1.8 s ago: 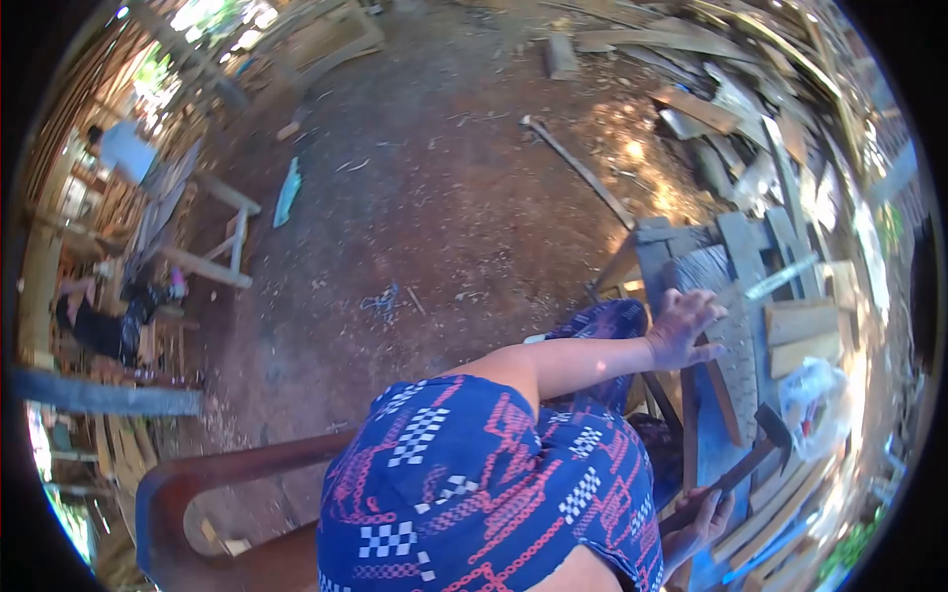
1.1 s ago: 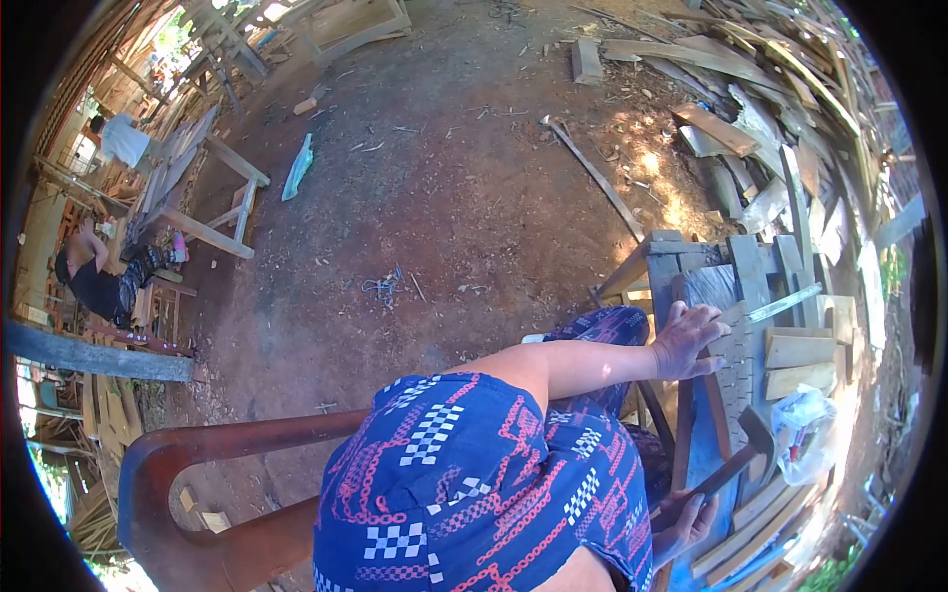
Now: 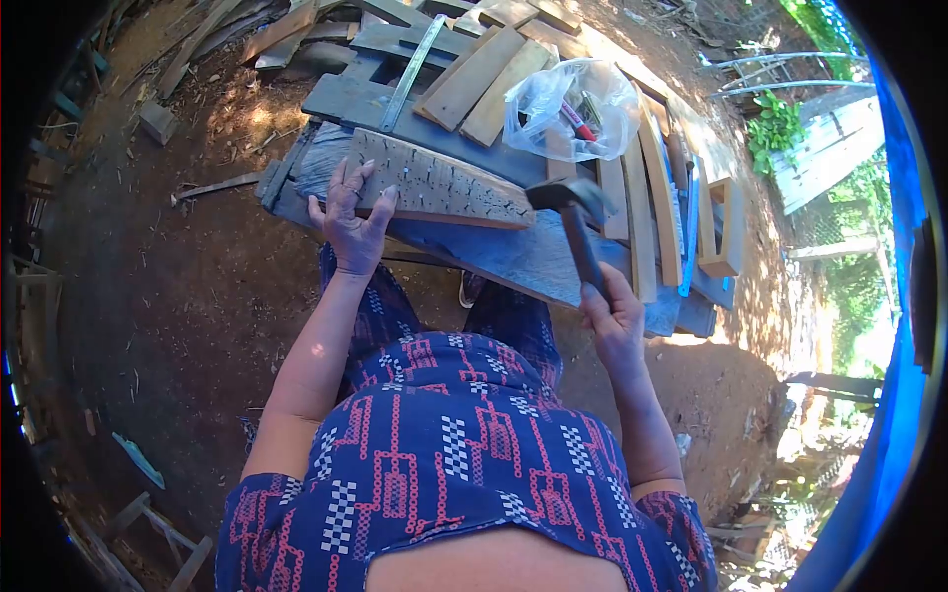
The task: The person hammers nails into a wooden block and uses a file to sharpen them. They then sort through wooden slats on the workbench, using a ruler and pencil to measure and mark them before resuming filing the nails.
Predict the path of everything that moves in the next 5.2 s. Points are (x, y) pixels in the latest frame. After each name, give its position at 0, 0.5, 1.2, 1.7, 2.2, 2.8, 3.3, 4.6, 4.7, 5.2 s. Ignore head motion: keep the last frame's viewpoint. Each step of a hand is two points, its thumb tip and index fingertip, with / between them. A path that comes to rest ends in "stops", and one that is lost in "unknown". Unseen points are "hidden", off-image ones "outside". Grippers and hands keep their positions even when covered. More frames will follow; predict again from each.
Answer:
claw hammer with dark handle: (582, 252) (582, 249) (563, 239) (546, 214) (530, 209) (504, 184) (492, 172) (428, 147) (420, 147) (396, 131)
tapered wooden block studded with nails: (437, 185) (436, 185) (434, 184) (431, 183) (428, 185) (428, 181) hidden (411, 180) stops
right hand: (585, 284)/(587, 262) (584, 281)/(584, 260) (571, 275)/(572, 258) (555, 253)/(553, 231) (535, 253)/(538, 224) (519, 225)/(521, 202) (502, 221)/(503, 195) (448, 186)/(455, 169) (443, 181)/(450, 167) (417, 175)/(422, 158)

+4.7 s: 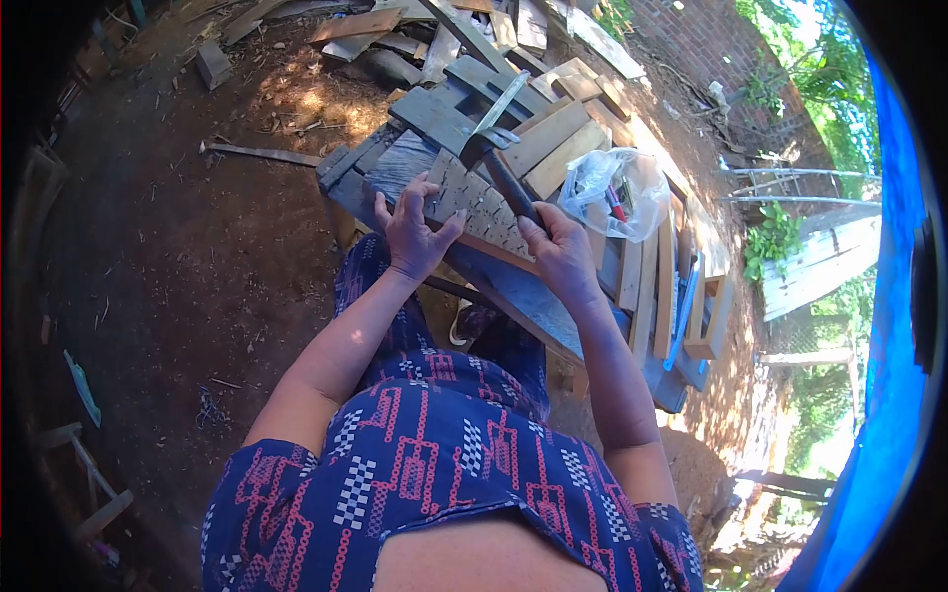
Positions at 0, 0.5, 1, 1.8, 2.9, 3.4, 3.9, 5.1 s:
claw hammer with dark handle: (510, 186) (503, 167) (495, 187) (495, 218) (518, 232) (526, 244) (563, 263) (601, 279)
tapered wooden block studded with nails: (481, 210) (477, 209) (469, 207) (473, 217) (476, 214) (485, 217) (487, 218) (500, 224)
left hand: (462, 215)/(433, 187) (461, 218)/(430, 189) (461, 216)/(424, 186) (461, 225)/(426, 189) stops
right hand: (523, 221)/(526, 211) (512, 209)/(514, 197) (508, 226)/(509, 207) (515, 257)/(515, 236) (528, 273)/(527, 252) (542, 284)/(542, 263) (567, 308)/(569, 284) (599, 318)/(601, 297)

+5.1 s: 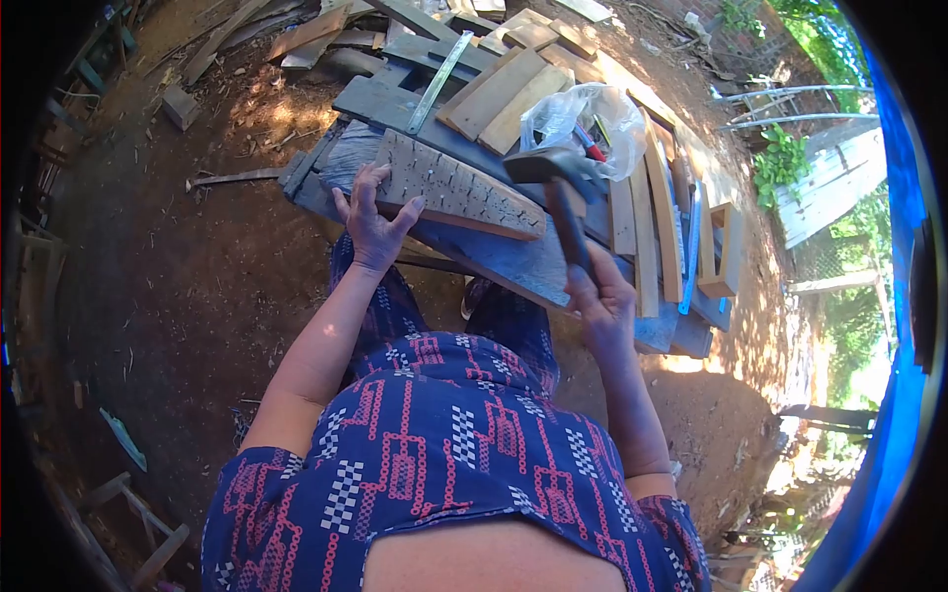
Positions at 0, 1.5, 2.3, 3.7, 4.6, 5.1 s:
claw hammer with dark handle: (567, 225) (532, 197) (584, 261) (558, 278) (554, 276) (666, 261)
right hand: (571, 269)/(573, 245) (542, 244)/(542, 218) (581, 302)/(582, 281) (566, 310)/(574, 286) (562, 311)/(566, 293) (656, 263)/(670, 252)

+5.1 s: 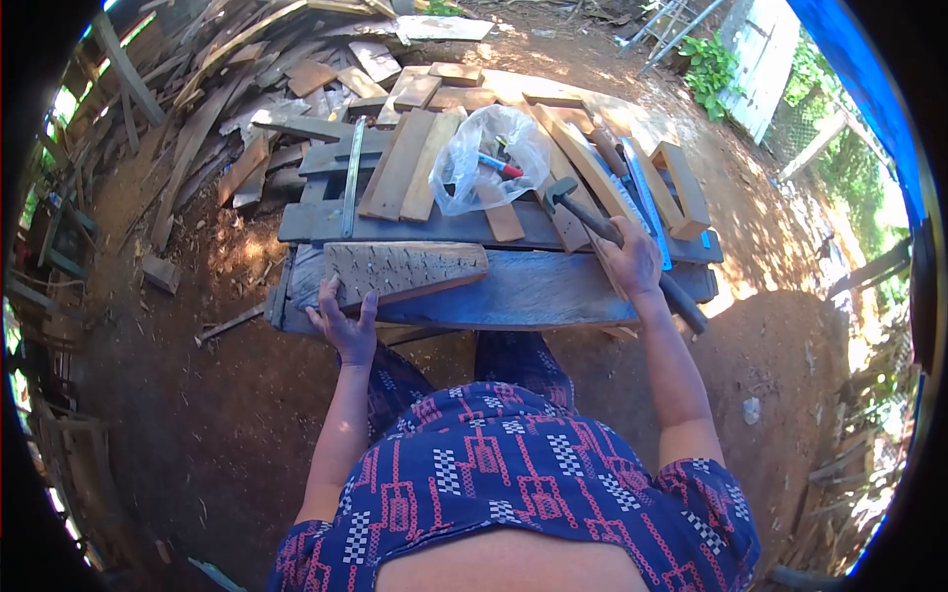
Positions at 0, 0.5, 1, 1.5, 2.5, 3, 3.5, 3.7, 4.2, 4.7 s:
claw hammer with dark handle: (610, 235) (554, 303) stops
tapered wooden block studded with nails: (400, 271) (415, 282) (405, 258) (386, 274) (381, 279) stops
left hand: (372, 294)/(337, 280) (369, 293)/(337, 281) (371, 298)/(334, 282) (367, 303)/(332, 283) (368, 325)/(327, 296) stops
right hand: (604, 242)/(613, 225) (439, 274)/(432, 244) (355, 328)/(360, 317) (463, 296)/(435, 248) (454, 284)/(455, 235) (458, 286)/(452, 245) stops

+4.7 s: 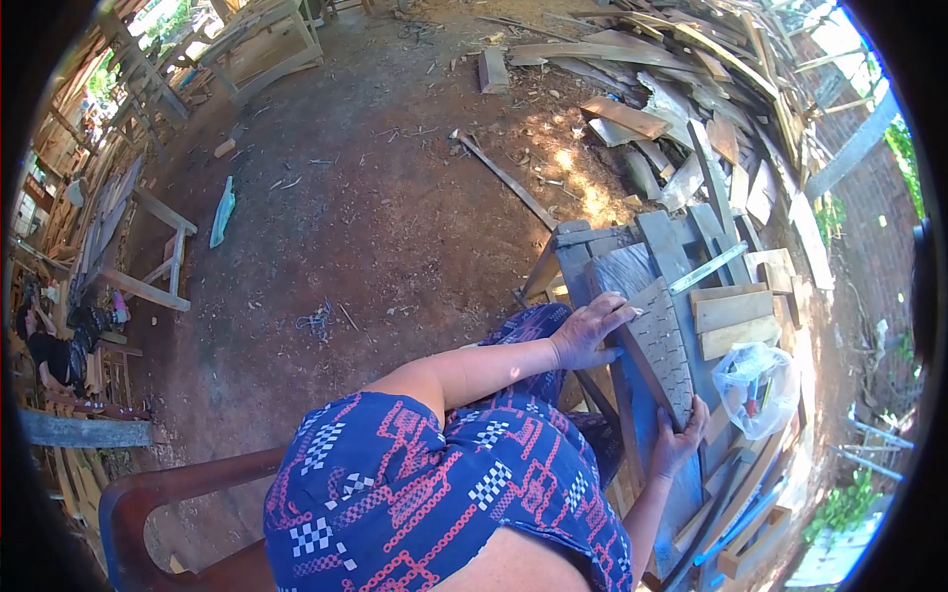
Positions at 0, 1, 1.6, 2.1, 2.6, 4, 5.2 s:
tapered wooden block studded with nails: (658, 348) (659, 346) (659, 348) (661, 346) (656, 350) (716, 342) (700, 336)
right hand: (666, 413)/(697, 398) (666, 413)/(697, 397) (663, 417)/(697, 396) (665, 418)/(698, 397) (653, 423)/(686, 405) (760, 359)/(779, 354) (757, 354)/(777, 341)

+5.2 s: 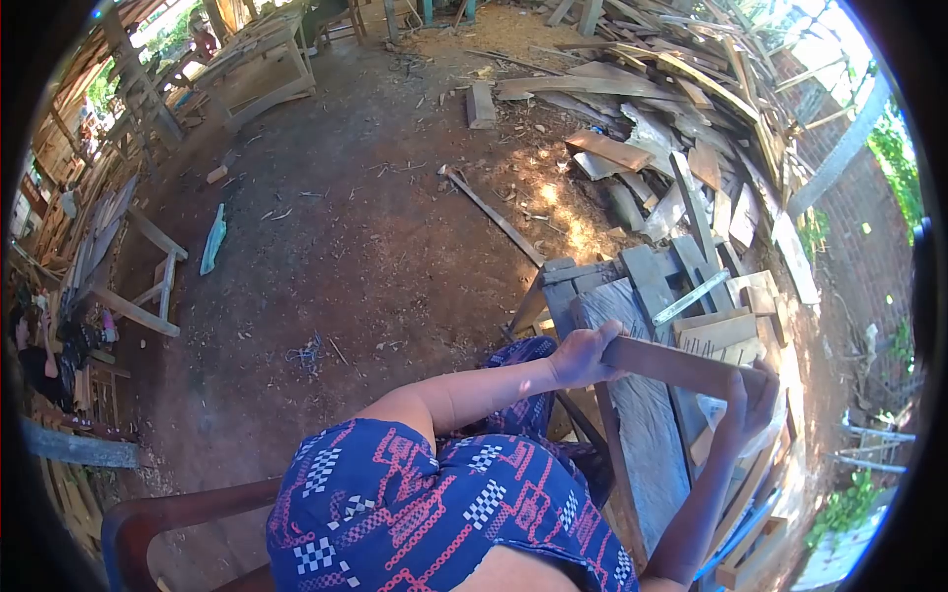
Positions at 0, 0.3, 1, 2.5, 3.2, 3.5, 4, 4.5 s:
tapered wooden block studded with nails: (681, 364) (671, 398) (675, 399) (667, 428) (654, 424) (641, 420) (455, 224) (369, 184)
left hand: (625, 370)/(621, 335) (614, 394)/(628, 352) (619, 387)/(638, 348) (616, 396)/(637, 365) (619, 366)/(621, 369) (591, 380)/(604, 387) (392, 226)/(405, 215) (304, 211)/(311, 202)
right hand: (738, 377)/(757, 363) (701, 441)/(732, 429) (706, 437)/(728, 433) (684, 472)/(711, 471) (667, 478)/(696, 467) (669, 474)/(707, 452) (668, 446)/(693, 420) (674, 422)/(704, 392)

